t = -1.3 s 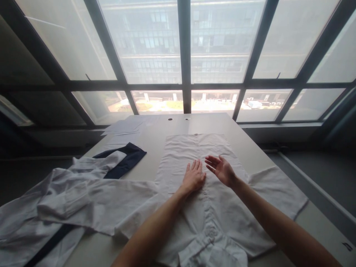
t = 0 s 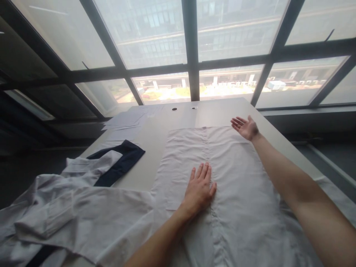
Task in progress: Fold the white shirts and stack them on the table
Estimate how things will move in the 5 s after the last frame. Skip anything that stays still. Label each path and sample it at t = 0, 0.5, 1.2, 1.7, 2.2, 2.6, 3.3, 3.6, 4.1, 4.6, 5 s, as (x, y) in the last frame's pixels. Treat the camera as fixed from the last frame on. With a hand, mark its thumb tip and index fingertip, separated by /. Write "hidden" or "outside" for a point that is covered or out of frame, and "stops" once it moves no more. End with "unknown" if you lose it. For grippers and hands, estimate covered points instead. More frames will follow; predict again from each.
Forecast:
left hand: (216, 183)/(212, 166) (216, 183)/(212, 166) (215, 183)/(212, 166) (216, 183)/(213, 167) (216, 182)/(213, 167) (216, 182)/(212, 166) (203, 172)/(206, 161) (202, 169)/(206, 166) (180, 137)/(185, 134) (197, 122)/(198, 119) (197, 138)/(202, 140)
right hand: (249, 117)/(237, 118) (230, 120)/(222, 118) (263, 124)/(251, 120) (218, 125)/(213, 124) (213, 147)/(205, 147) (236, 155)/(227, 156) (223, 161)/(213, 161) (224, 161)/(211, 161) (221, 160)/(209, 161) (217, 164)/(210, 162) (216, 165)/(210, 163)

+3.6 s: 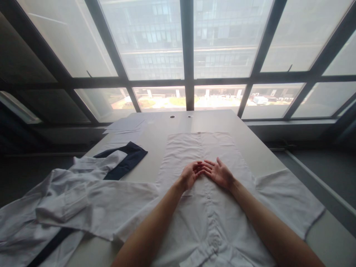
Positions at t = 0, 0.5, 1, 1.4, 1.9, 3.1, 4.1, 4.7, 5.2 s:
left hand: (198, 163)/(201, 162) (179, 139)/(184, 137) (193, 127)/(194, 125) (193, 140)/(198, 142) (193, 137)/(195, 137) (184, 191)/(184, 177) (214, 201)/(214, 185) (214, 201)/(214, 185) unknown
right hand: (216, 157)/(205, 158) (213, 157)/(204, 158) (210, 160)/(204, 158) (209, 161)/(204, 159) (210, 161)/(204, 159) (219, 164)/(213, 162) (224, 188)/(222, 177) unknown

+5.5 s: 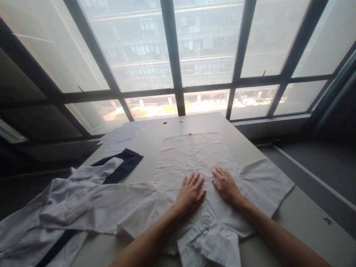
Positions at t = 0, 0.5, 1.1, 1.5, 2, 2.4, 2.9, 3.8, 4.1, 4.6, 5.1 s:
right hand: (214, 181)/(212, 172) (214, 180)/(212, 171) (214, 180)/(212, 172) (215, 180)/(212, 172) (214, 180)/(212, 172) (214, 180)/(212, 172) (214, 180)/(212, 172) (215, 180)/(212, 172) (214, 180)/(212, 172) (214, 180)/(212, 171) (220, 173)/(217, 165)

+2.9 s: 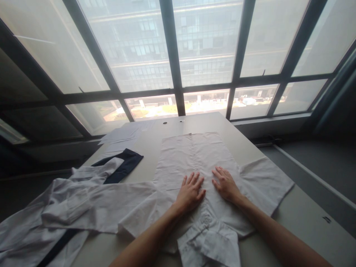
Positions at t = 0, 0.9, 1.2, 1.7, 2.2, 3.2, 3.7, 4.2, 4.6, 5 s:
right hand: (214, 180)/(212, 171) (214, 180)/(212, 171) (214, 180)/(212, 171) (214, 180)/(212, 171) (219, 172)/(217, 165) (281, 172)/(279, 172) (254, 174)/(250, 174) (274, 173)/(276, 169) (272, 174)/(274, 171) (247, 166)/(244, 154)

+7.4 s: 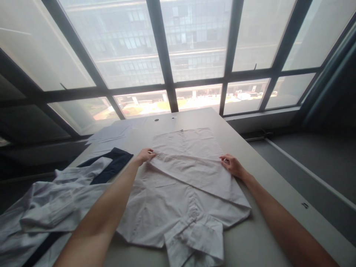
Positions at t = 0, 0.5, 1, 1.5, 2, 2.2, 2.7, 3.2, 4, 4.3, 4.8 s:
left hand: (159, 154)/(155, 152) (159, 151)/(156, 149) (153, 151)/(153, 148) (159, 147)/(157, 146) (166, 155)/(166, 148) (170, 158)/(168, 151) stops
right hand: (222, 162)/(219, 159) (223, 161)/(220, 159) (223, 161)/(220, 159) (223, 161)/(221, 159) (223, 161)/(221, 159) (223, 161)/(221, 160) (225, 161)/(221, 156) (228, 183)/(225, 172) (217, 175)/(223, 165) (215, 168)/(221, 159) (221, 165)/(228, 158)

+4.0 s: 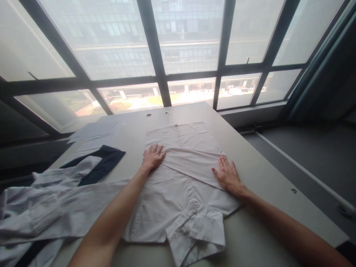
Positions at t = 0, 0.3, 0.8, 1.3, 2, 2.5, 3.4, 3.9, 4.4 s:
right hand: (214, 168)/(219, 158) (212, 161)/(217, 152) (217, 158)/(224, 151) (218, 158)/(225, 148) unknown

